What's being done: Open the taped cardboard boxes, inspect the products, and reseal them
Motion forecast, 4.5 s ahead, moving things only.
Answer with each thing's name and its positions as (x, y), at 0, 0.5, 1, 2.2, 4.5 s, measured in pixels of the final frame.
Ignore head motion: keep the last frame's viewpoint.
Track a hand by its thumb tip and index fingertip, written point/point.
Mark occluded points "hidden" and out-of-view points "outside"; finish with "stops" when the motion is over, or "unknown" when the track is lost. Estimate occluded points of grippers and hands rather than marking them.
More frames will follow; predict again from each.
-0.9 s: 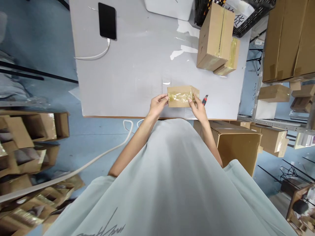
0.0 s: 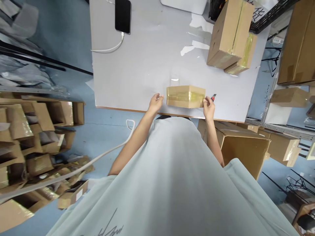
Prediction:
small taped cardboard box: (186, 96) (186, 97) (177, 97) (178, 92) (174, 80)
left hand: (165, 95)/(163, 94) (170, 97)/(169, 94) (161, 100)/(160, 94) (163, 97)/(161, 91) (213, 66)/(210, 58)
right hand: (204, 97)/(202, 94) (201, 99)/(201, 95) (191, 100)/(191, 98) (191, 100)/(193, 93) unknown

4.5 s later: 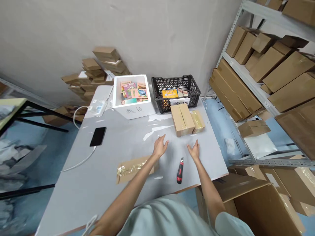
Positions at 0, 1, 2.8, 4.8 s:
small taped cardboard box: (134, 170) (130, 179) (121, 186) (132, 185)
red and black utility knife: (180, 171) (146, 175) hidden (115, 202)
left hand: (169, 140)/(167, 134) (125, 189)/(123, 177) (114, 191)/(118, 178) (126, 182)/(128, 179)

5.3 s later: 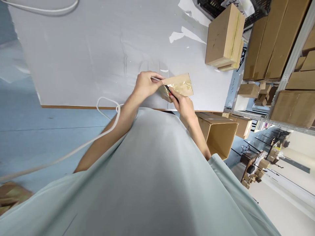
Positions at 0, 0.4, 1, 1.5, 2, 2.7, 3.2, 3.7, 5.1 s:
red and black utility knife: (173, 95) (170, 94) (168, 95) (167, 95) (196, 94) (192, 90) (192, 88) (194, 93) (200, 100)
left hand: (165, 82)/(165, 80) (164, 82)/(164, 81) (164, 84)/(163, 83) (164, 82)/(163, 83) (190, 93)/(189, 80) (192, 95)/(191, 81) (193, 96)/(191, 82) (192, 97)/(190, 84) (186, 100)/(186, 86)

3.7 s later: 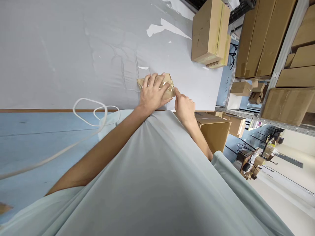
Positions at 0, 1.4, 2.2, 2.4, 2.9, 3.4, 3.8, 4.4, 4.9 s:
small taped cardboard box: (157, 87) (153, 88) (149, 89) (148, 88) (149, 87) (149, 88) (150, 90) (141, 89) (155, 86)
red and black utility knife: (175, 93) (183, 100) (173, 91) (156, 89) (141, 90) (183, 93) (187, 97) (172, 98) (172, 87)
left hand: (173, 97)/(171, 83) (167, 100)/(167, 85) (134, 94)/(130, 83) (135, 94)/(130, 81) (135, 94)/(131, 80) (134, 91)/(129, 81) (136, 91)/(127, 80) (120, 87)/(113, 77) (140, 91)/(136, 84)
right hand: (179, 98)/(174, 87) (182, 101)/(180, 95) (174, 92)/(171, 91) (157, 91)/(150, 84) (146, 91)/(137, 88) (179, 93)/(172, 92) (183, 97)/(175, 96) (169, 90)/(166, 92) (171, 90)/(168, 86)

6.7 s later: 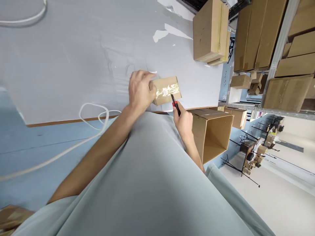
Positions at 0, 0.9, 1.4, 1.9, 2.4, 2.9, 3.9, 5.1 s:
small taped cardboard box: (165, 90) (162, 88) (164, 91) (164, 91) (156, 91) (140, 94) (162, 91) (156, 92)
red and black utility knife: (176, 106) (179, 88) (181, 94) (182, 99) (189, 94) (187, 91) stops
left hand: (158, 85)/(159, 80) (181, 97)/(176, 88) (179, 99)/(177, 90) (178, 100)/(177, 91) (169, 100)/(166, 88) (135, 101)/(133, 90) (147, 89)/(143, 98) (153, 108)/(153, 90)
right hand: (174, 108)/(173, 102) (177, 94)/(178, 88) (183, 97)/(180, 94) (183, 101)/(180, 99) (187, 95)/(188, 92) (167, 87)/(164, 88) (178, 89)/(179, 90) (171, 94)/(171, 89)

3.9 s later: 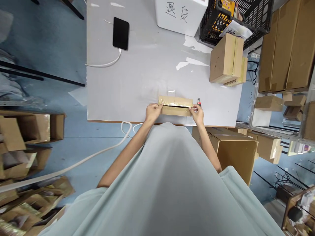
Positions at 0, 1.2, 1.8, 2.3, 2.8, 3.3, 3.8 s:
flat pink product: hidden (175, 109) (180, 108) (178, 109) (183, 107) (189, 91) (174, 84)
left hand: (162, 104)/(157, 111) (165, 120)/(168, 105) (179, 115)/(180, 109) (182, 108)/(174, 103) (182, 107)/(180, 108) (183, 91)/(178, 98) (155, 85)/(159, 87)
right hand: (189, 106)/(190, 107) (183, 110)/(185, 105) unknown

